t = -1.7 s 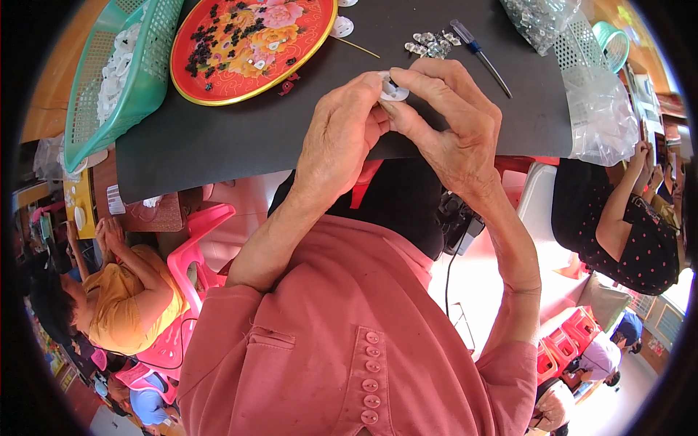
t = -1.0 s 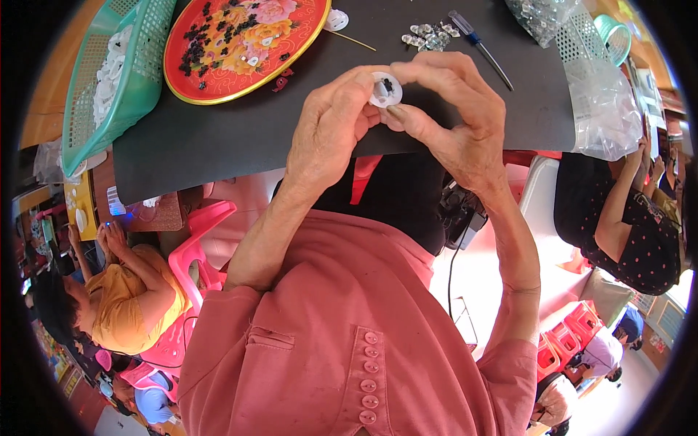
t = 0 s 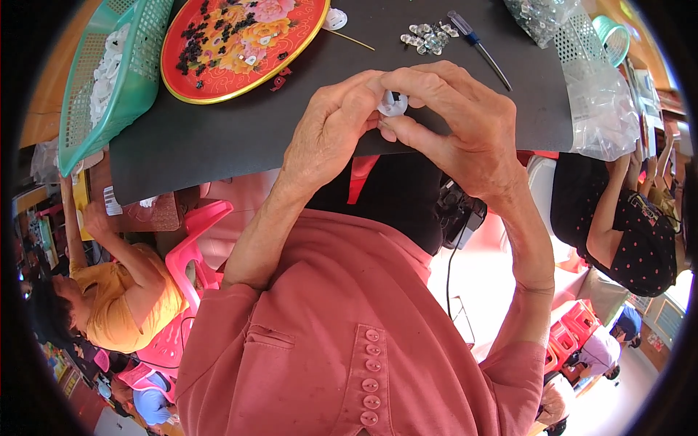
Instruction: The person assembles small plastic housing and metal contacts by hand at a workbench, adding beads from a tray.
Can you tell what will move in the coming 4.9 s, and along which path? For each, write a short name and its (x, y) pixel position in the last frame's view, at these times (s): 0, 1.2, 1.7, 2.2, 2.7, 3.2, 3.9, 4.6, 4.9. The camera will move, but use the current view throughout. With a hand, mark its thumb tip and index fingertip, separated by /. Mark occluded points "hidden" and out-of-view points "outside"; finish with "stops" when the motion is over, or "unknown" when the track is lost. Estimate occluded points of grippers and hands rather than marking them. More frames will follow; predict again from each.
white round plastic housing: (393, 102) (383, 87) (389, 95) (390, 84) (385, 76) hidden hidden hidden hidden
white round plastic housing: outside outside outside outside outside outside outside outside (382, 41)
left hand: (374, 83)/(403, 96) (359, 72)/(396, 81) (370, 74)/(399, 86) (369, 63)/(403, 77) (361, 61)/(394, 71) (75, 67)/(80, 53) (392, 110)/(406, 100) (350, 44)/(368, 34) (362, 40)/(374, 24)
right hand: (401, 119)/(394, 85) (398, 120)/(400, 83) (406, 114)/(402, 87) (413, 100)/(408, 67) (434, 81)/(426, 43) (398, 83)/(380, 54) outside (380, 13)/outside (391, 59)/(395, 34)

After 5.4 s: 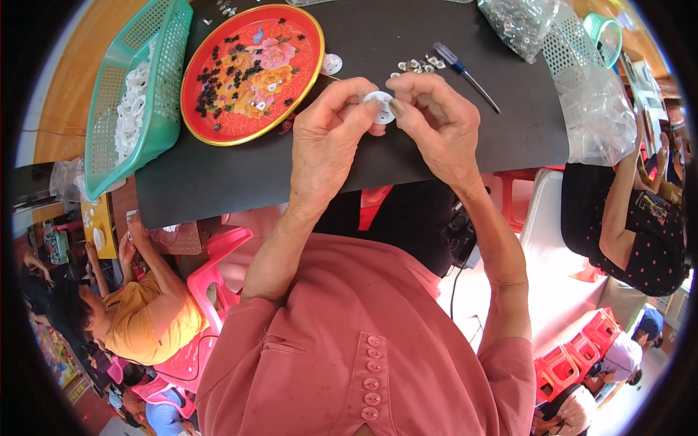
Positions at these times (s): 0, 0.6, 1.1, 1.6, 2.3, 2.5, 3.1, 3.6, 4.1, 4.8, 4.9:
white round plastic housing: (380, 108) (384, 107) (364, 113) (366, 114) (379, 110) (384, 107) (384, 113) (385, 115) (385, 115) (390, 121) (390, 120)
small metal contact: hidden hidden hidden hidden (426, 84) (397, 105) (384, 111) (384, 114) (383, 118) (390, 122) (389, 122)
left hand: (370, 103)/(377, 89) (359, 101)/(383, 91) (338, 107)/(364, 95) (340, 106)/(363, 96) (354, 105)/(374, 95) (363, 105)/(377, 90) (366, 107)/(385, 97) (363, 107)/(383, 98) (364, 106)/(383, 99) (370, 111)/(390, 105) (368, 110)/(389, 104)
right hand: (397, 107)/(395, 85) (400, 102)/(397, 90) (452, 72)/(447, 60) (445, 64)/(441, 57) (437, 87)/(432, 83) (409, 109)/(405, 105) (396, 117)/(394, 116) (401, 126)/(396, 115) (399, 130)/(399, 123) stops

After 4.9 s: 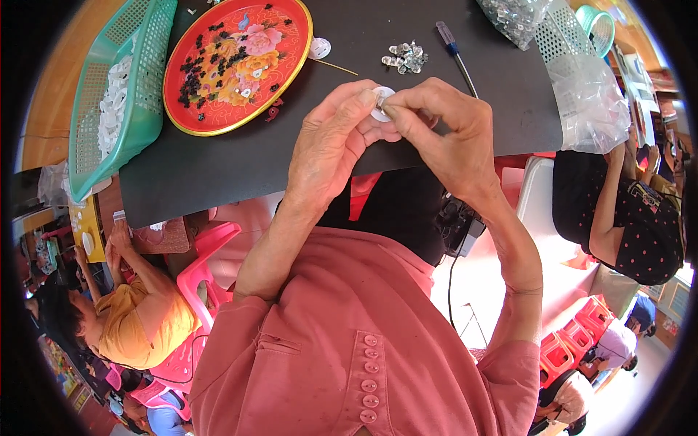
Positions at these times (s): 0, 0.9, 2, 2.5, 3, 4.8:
right hand: (394, 115)/(393, 106) (397, 114)/(389, 109) (398, 117)/(396, 110) (401, 126)/(395, 117) (397, 112)/(383, 99) (401, 107)/(374, 80)

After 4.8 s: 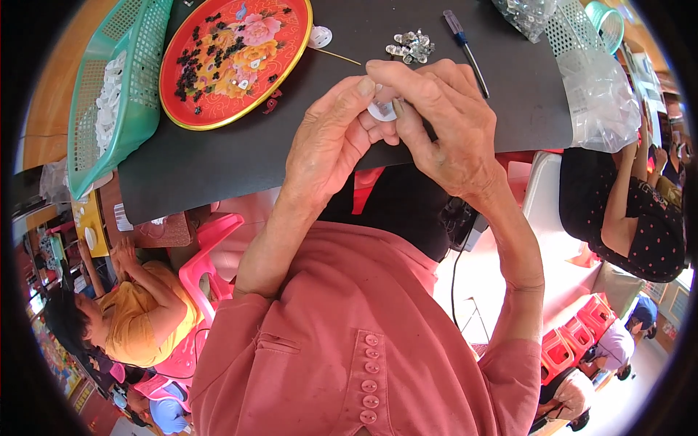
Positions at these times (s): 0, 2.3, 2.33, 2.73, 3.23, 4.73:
white round plastic housing: (384, 104) (345, 97) (346, 100) (353, 105) (344, 100) (336, 93)
left hand: (354, 78)/(387, 81) (314, 89)/(356, 81) (315, 91)/(357, 83) (327, 94)/(366, 90) (318, 91)/(358, 87) (306, 83)/(346, 79)
right hand: (408, 99)/(379, 70) (260, 40)/(253, 35) (260, 41)/(253, 36) (271, 38)/(265, 34) (271, 51)/(258, 45) (262, 51)/(249, 53)

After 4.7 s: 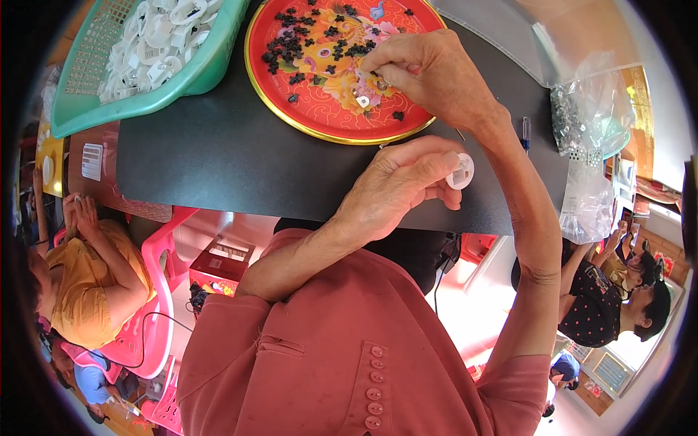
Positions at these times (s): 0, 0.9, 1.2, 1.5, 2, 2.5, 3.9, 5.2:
white round plastic housing: (460, 171) (468, 172) (474, 178) (475, 178) (471, 174) (469, 180) (465, 172) (468, 174)
left hand: (447, 152)/(464, 158) (456, 142)/(472, 158) (464, 147)/(475, 168) (466, 154)/(480, 172) (461, 153)/(479, 165) (464, 157)/(477, 171) (457, 147)/(475, 157) (460, 152)/(474, 157)
right hand: (388, 72)/(372, 64) (496, 170)/(493, 165) (501, 179)/(495, 174) (500, 178)/(496, 175) (497, 172)/(495, 168) (497, 177)/(492, 174) (476, 190)/(479, 168) (476, 192)/(486, 175)

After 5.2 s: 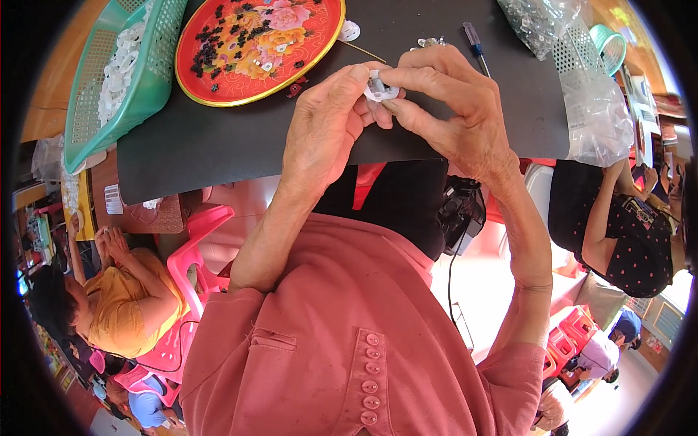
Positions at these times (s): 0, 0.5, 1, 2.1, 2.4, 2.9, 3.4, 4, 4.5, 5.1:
white round plastic housing: (380, 87) (385, 93) (389, 98) (381, 89) (388, 91) (393, 92) (398, 93) (397, 86) (405, 90) (403, 88)
small black plastic piece: hidden (389, 88) (393, 93) (387, 87) (390, 88) (396, 90) (403, 92) (401, 84) (410, 90) (409, 88)
left hand: (355, 68)/(390, 72) (361, 73)/(393, 80) (367, 75)/(399, 90) (357, 66)/(390, 73) (362, 67)/(398, 77) (371, 71)/(402, 82) (379, 71)/(411, 81) (378, 68)/(404, 72) (385, 75)/(412, 78) (384, 71)/(412, 76)
right hand: (400, 104)/(391, 77) (400, 108)/(389, 72) (402, 115)/(384, 70) (399, 115)/(396, 79) (400, 109)/(399, 85) (422, 101)/(418, 71) (424, 100)/(413, 83) (414, 103)/(417, 69) (413, 106)/(418, 73) (409, 101)/(417, 80)

